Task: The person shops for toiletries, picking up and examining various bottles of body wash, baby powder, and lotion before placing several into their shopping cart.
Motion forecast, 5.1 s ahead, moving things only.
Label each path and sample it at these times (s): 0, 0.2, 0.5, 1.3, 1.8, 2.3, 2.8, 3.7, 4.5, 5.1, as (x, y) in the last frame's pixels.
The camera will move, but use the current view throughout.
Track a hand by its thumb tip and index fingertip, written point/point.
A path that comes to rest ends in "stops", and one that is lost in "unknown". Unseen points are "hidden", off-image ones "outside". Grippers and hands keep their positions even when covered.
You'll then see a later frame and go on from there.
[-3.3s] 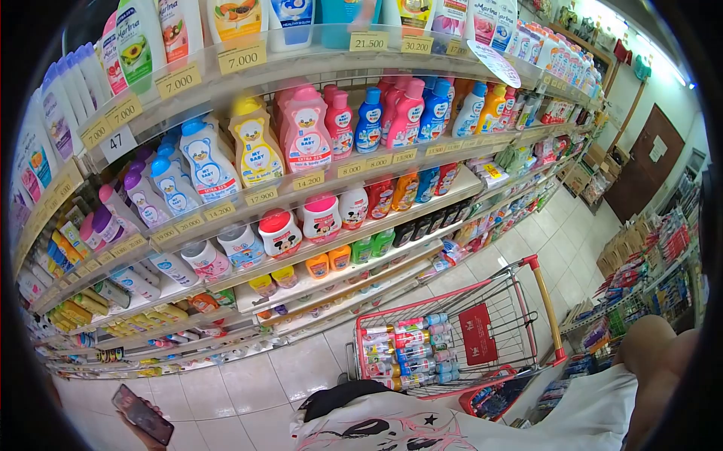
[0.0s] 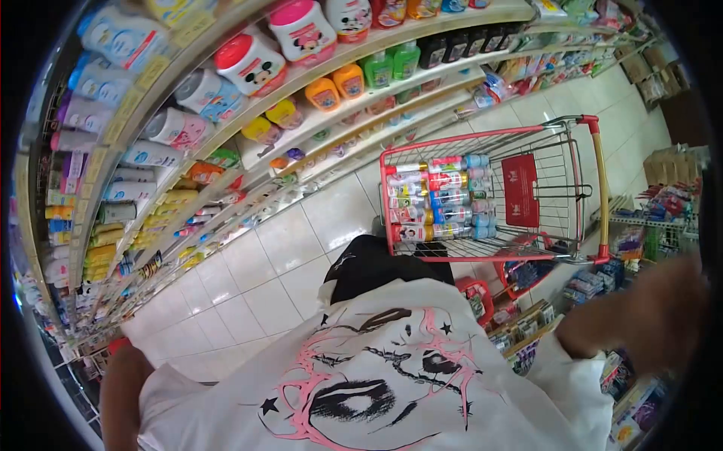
red-rimmed shopping cart: (486, 194) (486, 194) (486, 194) (525, 176) (553, 164) (580, 147) (598, 132) (602, 118) (606, 113) (604, 108)
blue Frozen bottle with grey top: (450, 197) (450, 197) (447, 201) (536, 188) (578, 195) (613, 158) (635, 131) hidden hidden hidden
blue Frozen bottle with grey top: (452, 214) (452, 214) (452, 214) (452, 214) (452, 214) (452, 214) (452, 214) (452, 214) (528, 173) (562, 152)

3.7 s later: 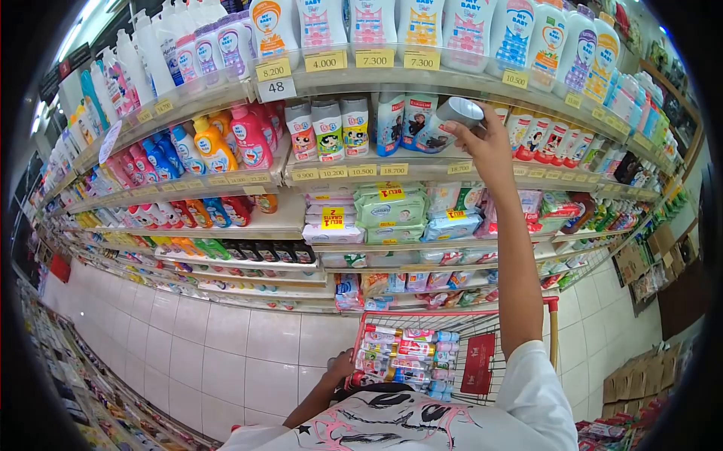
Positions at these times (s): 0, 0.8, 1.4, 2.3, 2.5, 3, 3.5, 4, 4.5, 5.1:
blue Frozen bottle with grey top: (446, 125) (425, 125) stops
blue Frozen bottle with grey top: (410, 377) (410, 384) (410, 390) (437, 157) (408, 127) (393, 130) (389, 126) (386, 123) stops
right hand: (451, 125)/(461, 109) (454, 153)/(464, 142) (419, 380)/(420, 369) (419, 170)/(436, 135) (389, 130)/(397, 95) (375, 126)/(383, 94) (365, 118)/(406, 100) (365, 130)/(397, 104) (339, 165)/(362, 132) (510, 391)/(507, 392)

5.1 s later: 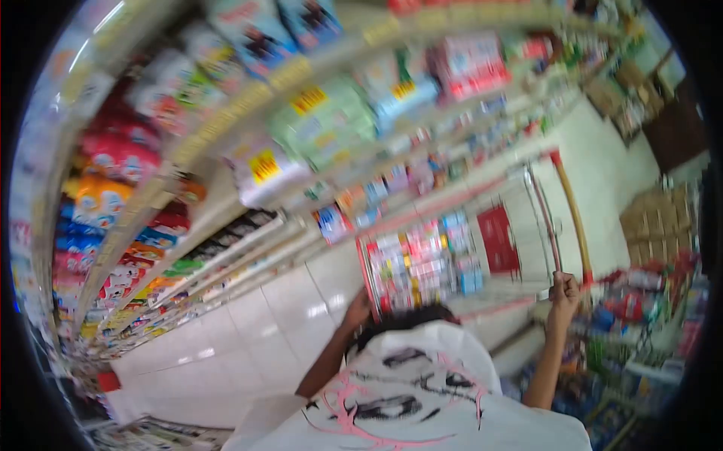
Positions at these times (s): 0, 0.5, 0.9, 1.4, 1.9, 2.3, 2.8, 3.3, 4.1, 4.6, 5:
yellow Powerpuff Girls bottle: (435, 294) (435, 294) (442, 291) (433, 247) (172, 87) (187, 80) (197, 69) (202, 66) (209, 62) stops
pink Powerpuff Girls bottle: (381, 258) (381, 258) (381, 258) (381, 258) (381, 258) (381, 258) (381, 258) (381, 258) (402, 258) (147, 104) (138, 115)
left hand: (373, 299)/(368, 281) (420, 288)/(422, 277) (437, 294)/(436, 289) (440, 263)/(431, 243) (198, 225)/(176, 205) (166, 186)/(155, 168) (174, 180)/(167, 164) (338, 288)/(336, 281) (363, 289)/(359, 279) (162, 180)/(151, 164) (161, 145)/(154, 128)
right hand: (552, 280)/(549, 281) (480, 355)/(469, 369) (511, 334)/(494, 337) (434, 253)/(436, 221) (163, 111)/(160, 51) (177, 83)/(165, 51) (192, 63)/(171, 38) (421, 224)/(421, 219) (400, 263)/(401, 247) (146, 109)/(115, 69) (131, 110)/(111, 89)

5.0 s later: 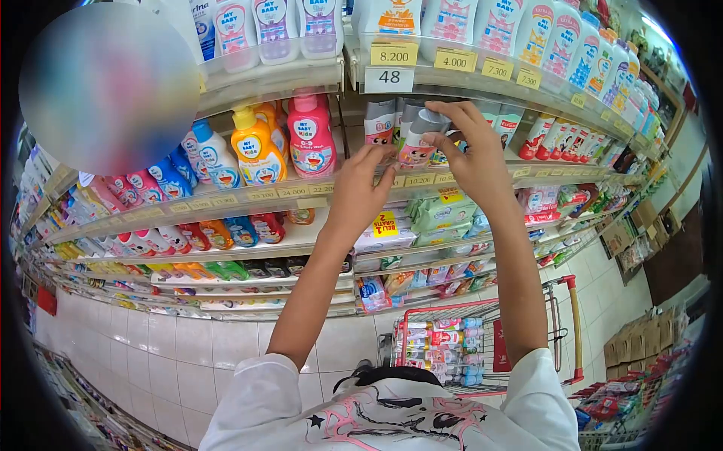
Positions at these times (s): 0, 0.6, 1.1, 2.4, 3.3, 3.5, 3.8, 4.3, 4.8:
pink Powerpuff Girls bottle: (419, 139) (389, 140) stops
green Powerpuff Girls bottle: hidden hidden hidden (417, 350) (431, 138) (423, 139) (422, 142) hidden hidden
left hand: (396, 168)/(391, 149) (377, 162)/(372, 145) (381, 157)/(365, 146) (372, 377)/(366, 371) (372, 177)/(370, 162) (378, 176)/(377, 165) (377, 177)/(377, 169) (382, 329)/(382, 324) (355, 386)/(352, 384)
right hand: (435, 136)/(432, 106) (398, 136)/(397, 109) (449, 171)/(453, 154) (416, 356)/(423, 352) (438, 141)/(451, 111) (428, 140)/(437, 113) (433, 139)/(437, 114) (474, 303)/(468, 309) (411, 340)/(422, 339)

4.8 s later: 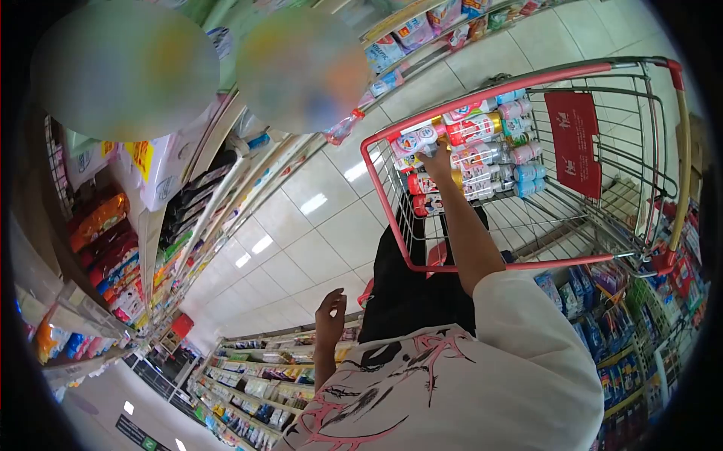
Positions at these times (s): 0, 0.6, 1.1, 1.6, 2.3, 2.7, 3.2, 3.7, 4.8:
yellow Powerpuff Girls bottle: (418, 160) outside hidden hidden hidden hidden hidden hidden hidden
left hand: (343, 298)/(342, 291) (194, 346)/(179, 335) unknown

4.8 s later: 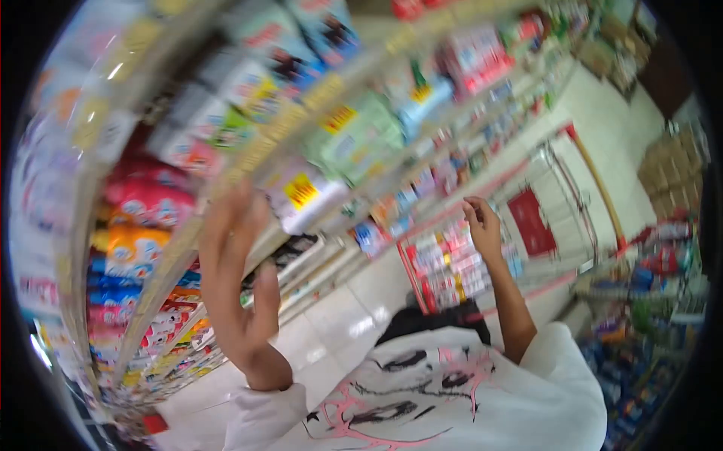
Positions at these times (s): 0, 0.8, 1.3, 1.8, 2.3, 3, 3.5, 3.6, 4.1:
white Doraemon body wash bottle with pink cap: hidden (426, 261) (443, 268) (417, 236) (421, 298) (283, 416) (240, 446) (229, 446) (188, 428)
left hand: (266, 255)/(266, 208) (374, 376)/(371, 372) (365, 350)/(362, 345) (367, 284)/(367, 270) (442, 322)/(431, 296) (294, 433)/(290, 421) outside/(251, 447) outside/(239, 446) (198, 438)/(198, 430)
right hand: (464, 212)/(466, 204) (428, 253)/(439, 250) (441, 264)/(449, 250) (414, 214)/(424, 200) (418, 274)/(415, 261) (266, 396)/(267, 390) (218, 426)/(225, 426) (208, 424)/(214, 426) (184, 419)/(186, 415)

